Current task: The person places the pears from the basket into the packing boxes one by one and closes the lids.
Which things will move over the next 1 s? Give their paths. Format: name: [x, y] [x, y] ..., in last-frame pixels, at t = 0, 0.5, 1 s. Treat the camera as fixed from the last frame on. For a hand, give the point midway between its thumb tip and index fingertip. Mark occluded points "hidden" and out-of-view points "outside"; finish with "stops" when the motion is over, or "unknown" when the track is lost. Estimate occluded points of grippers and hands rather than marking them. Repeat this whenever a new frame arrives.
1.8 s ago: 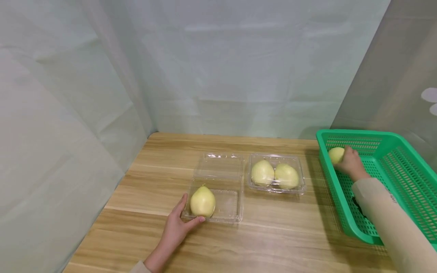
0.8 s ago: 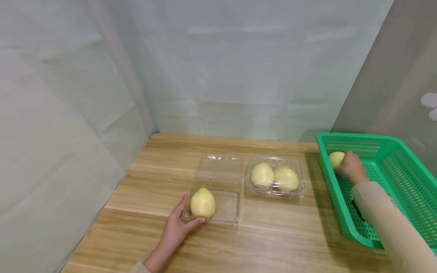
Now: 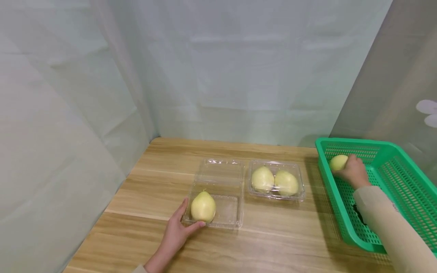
pale yellow pear: [339, 164] [342, 161] [346, 158]

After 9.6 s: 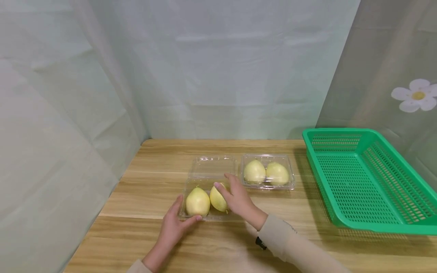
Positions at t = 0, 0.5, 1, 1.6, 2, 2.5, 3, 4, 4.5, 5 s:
left hand: [183, 207] [167, 186] [167, 169] [174, 164] [174, 163] [174, 163] [173, 161] [170, 158] stops
right hand: [213, 179] [218, 171] [218, 167] [219, 161] [220, 162] [220, 161] [225, 156] [233, 156] stops

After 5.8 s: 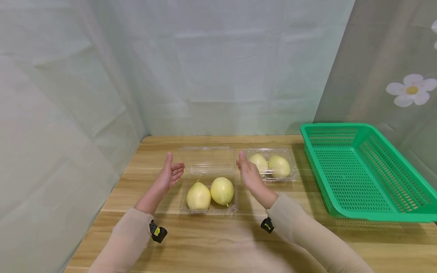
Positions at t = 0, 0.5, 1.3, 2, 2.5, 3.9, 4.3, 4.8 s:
left hand: [168, 159] [170, 162] [170, 166] [169, 178] [169, 190] [175, 208] stops
right hand: [232, 156] [229, 165] [227, 166] [229, 178] [230, 186] [229, 206] [227, 208] [225, 210]

